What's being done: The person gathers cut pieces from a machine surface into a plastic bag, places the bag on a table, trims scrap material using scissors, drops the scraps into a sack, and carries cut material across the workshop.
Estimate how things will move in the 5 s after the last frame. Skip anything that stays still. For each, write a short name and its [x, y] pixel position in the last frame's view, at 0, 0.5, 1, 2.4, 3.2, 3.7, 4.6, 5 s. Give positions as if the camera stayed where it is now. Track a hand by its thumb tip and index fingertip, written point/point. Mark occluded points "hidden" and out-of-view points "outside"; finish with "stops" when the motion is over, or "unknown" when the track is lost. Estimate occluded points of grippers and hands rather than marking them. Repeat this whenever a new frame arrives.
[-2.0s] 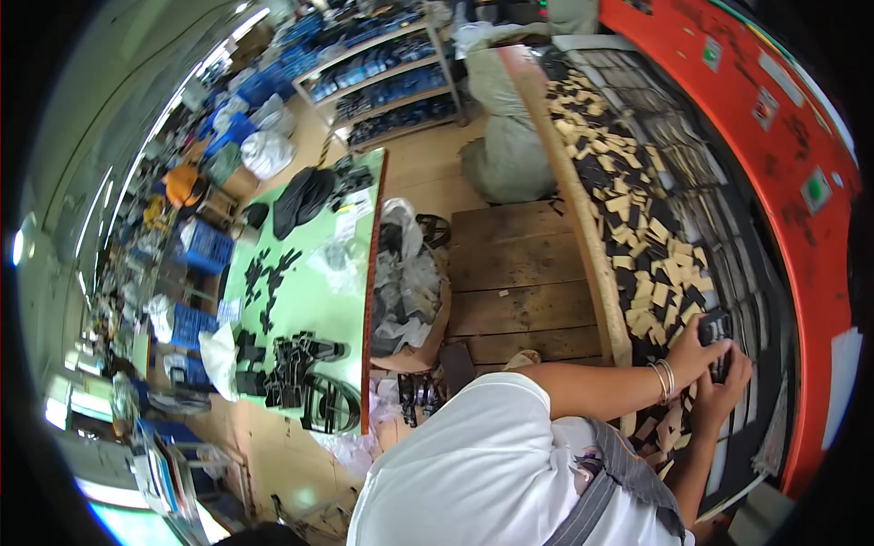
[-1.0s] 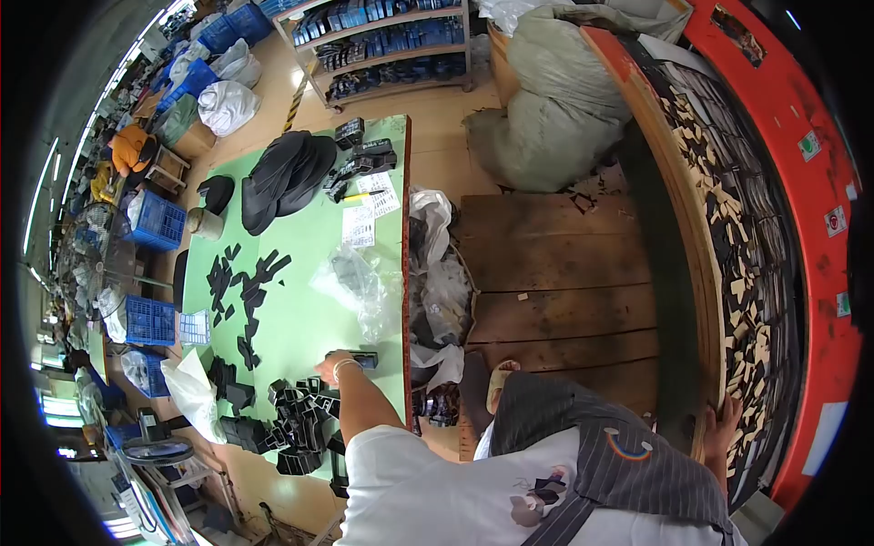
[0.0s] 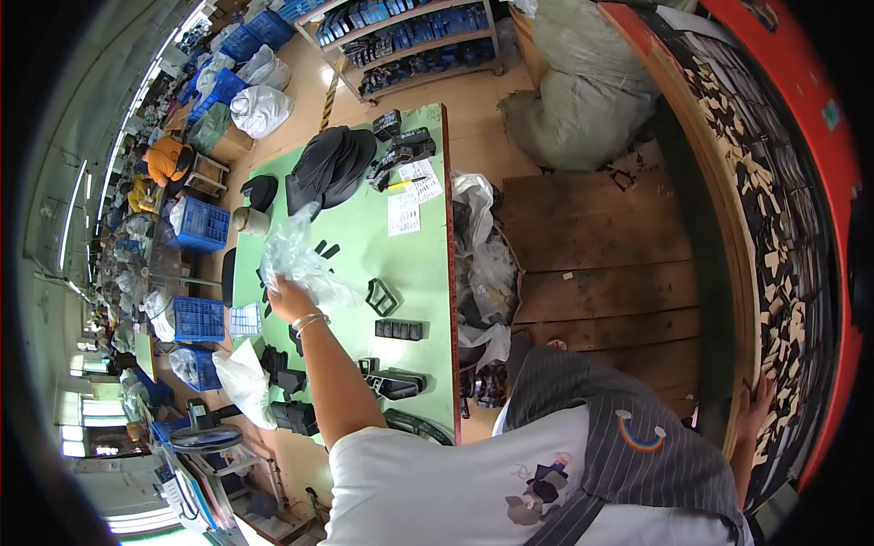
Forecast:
clear plastic bag: [300, 262] [546, 171] [757, 274] [852, 276] [834, 284] [842, 303] [836, 317] [836, 317]
black and tan cut pieces: [767, 253] [767, 253] [767, 253] [777, 333] [796, 331] [796, 331] [780, 382] [778, 382]
left hand: [277, 274]/[278, 278] [478, 177]/[512, 180] [734, 224]/[754, 225] unknown
right hand: [749, 390]/[763, 371] [757, 345]/[746, 327] [786, 341]/[786, 319] [769, 393]/[792, 364] [827, 306]/[821, 307] [834, 304]/[837, 303] [759, 416]/[789, 405] [762, 408]/[796, 387]

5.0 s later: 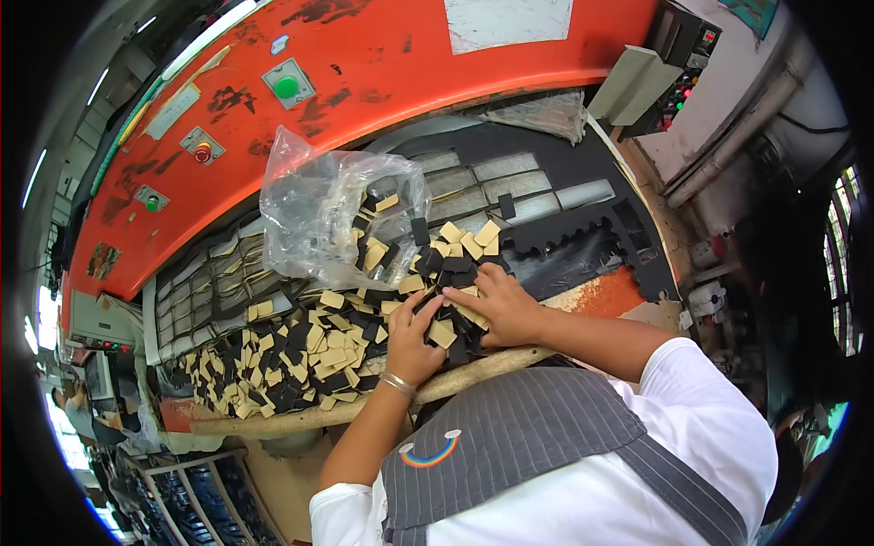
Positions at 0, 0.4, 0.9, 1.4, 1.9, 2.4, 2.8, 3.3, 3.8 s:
clear plastic bag: [344, 214] [344, 214] [344, 214] [276, 199] [260, 199] [297, 225] stops
black and tan cut pieces: [448, 311] [447, 296] [380, 222] [275, 210] [403, 321] stops
left hand: [441, 340]/[440, 299] [454, 312]/[434, 283] [351, 198]/[357, 194] [238, 191]/[260, 188] [196, 160]/[224, 177] [372, 282]/[358, 255] [441, 322]/[417, 272] [413, 364]/[405, 330] [532, 362]/[550, 331]
right hand: [483, 337]/[447, 288] [471, 324]/[441, 273] [381, 217]/[371, 207] [282, 174]/[304, 171] [234, 163]/[266, 157] [419, 270]/[425, 232] [462, 276]/[456, 267] [487, 286]/[484, 281] [460, 257]/[458, 271]

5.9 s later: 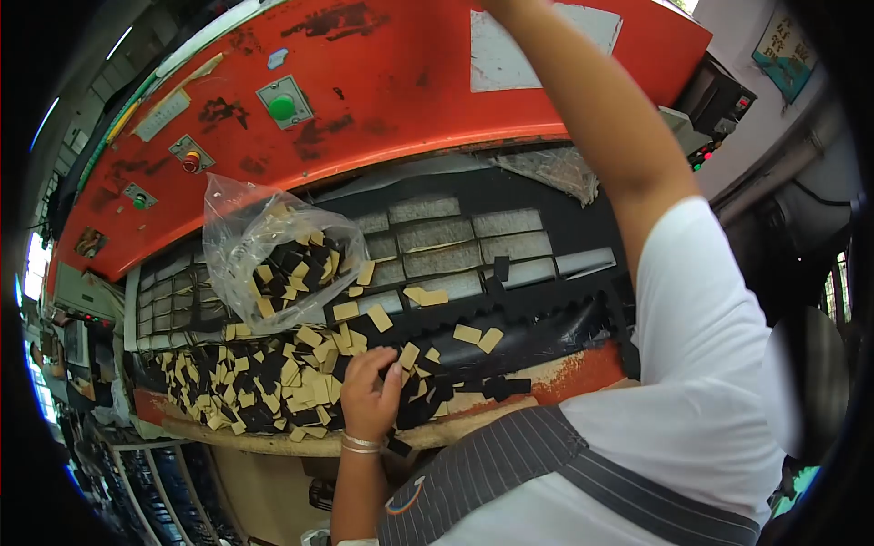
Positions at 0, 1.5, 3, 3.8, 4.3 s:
black and tan cut pieces: [300, 375] [300, 375] [300, 375] [367, 377] [362, 367]
left hand: [396, 369]/[392, 357] [367, 287]/[359, 272] [364, 288]/[363, 275] [344, 414]/[298, 357] [354, 420]/[338, 365]
right hand: outside [472, 299]/[467, 293] [419, 370]/[412, 353] [448, 429]/[431, 353] [382, 426]/[362, 365]

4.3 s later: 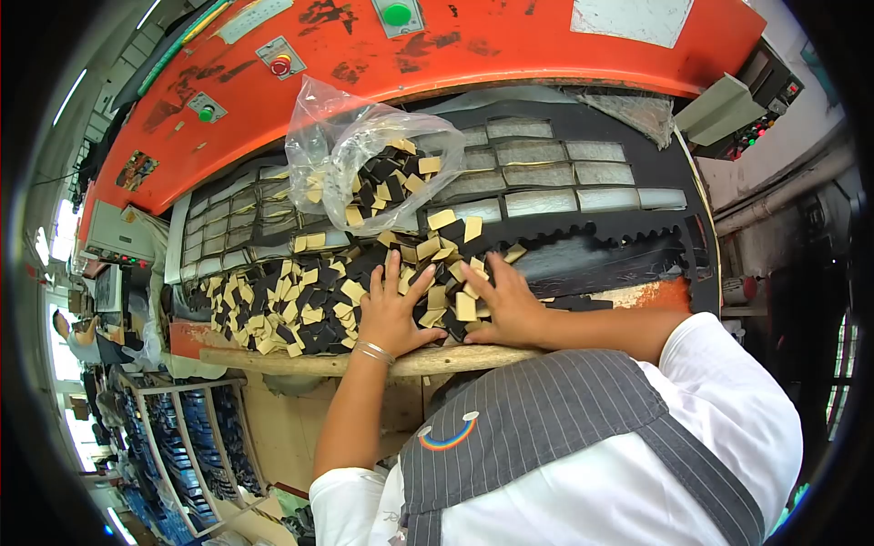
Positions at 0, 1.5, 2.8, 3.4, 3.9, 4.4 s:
clear plastic bag: [371, 161] [371, 161] [204, 169] [193, 170] [240, 197] [240, 197]
black and tan cut pieces: [440, 287] [381, 153] [358, 295] stops
left hand: [437, 335]/[433, 269] [388, 180]/[375, 150] [175, 144]/[172, 141] [178, 158]/[180, 144] [314, 237]/[317, 223] [347, 248]/[342, 233]
right hand: [470, 339]/[462, 267] [373, 173]/[389, 153] [204, 159]/[208, 146] [213, 190]/[212, 177] [400, 234]/[419, 198] [386, 309]/[385, 286]

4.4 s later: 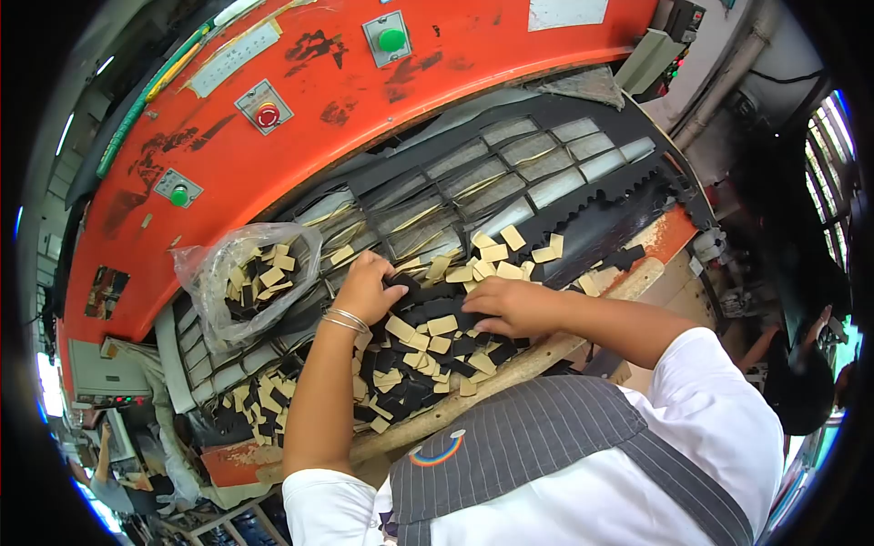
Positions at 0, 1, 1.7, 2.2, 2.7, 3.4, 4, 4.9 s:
clear plastic bag: [250, 281] [250, 281] [250, 281] [250, 281] [250, 281] [250, 281] [208, 284] [192, 312]
black and tan cut pieces: [417, 344] [417, 344] [419, 345] [403, 342] [396, 352] [264, 270] [359, 387] [359, 387]
left hand: [403, 292]/[390, 279] [346, 263]/[329, 260] [395, 413]/[342, 353] [400, 396]/[371, 337] [386, 401]/[356, 350] [243, 288]/[222, 260] [202, 261]/[190, 255] [170, 307]/[174, 302]
right hand: [481, 331]/[467, 310] [501, 260]/[500, 250] [523, 345]/[500, 272] [443, 383]/[398, 322] [415, 413]/[369, 339] [267, 312]/[237, 252] [235, 295]/[239, 282] [196, 285]/[203, 267]

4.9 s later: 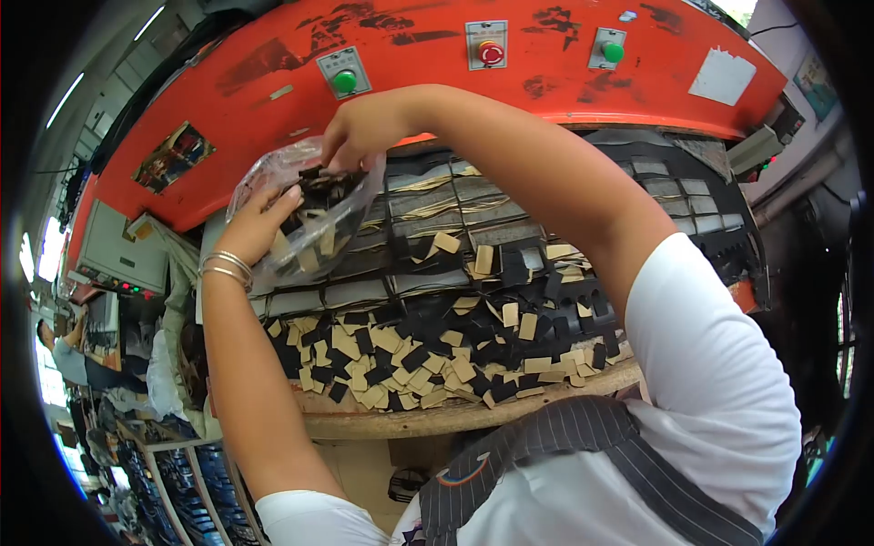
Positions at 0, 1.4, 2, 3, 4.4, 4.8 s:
clear plastic bag: [303, 212] [320, 219] [339, 240] stops
left hand: [298, 189]/[288, 190] [351, 230]/[343, 229] [394, 248]/[396, 253] [455, 292]/[449, 283] [497, 271]/[481, 269] [486, 265]/[472, 261]
right hand: [346, 178]/[352, 165] [419, 286]/[404, 242] [450, 289]/[444, 270] [596, 263]/[594, 252] [558, 342]/[555, 312] [623, 286]/[621, 277]

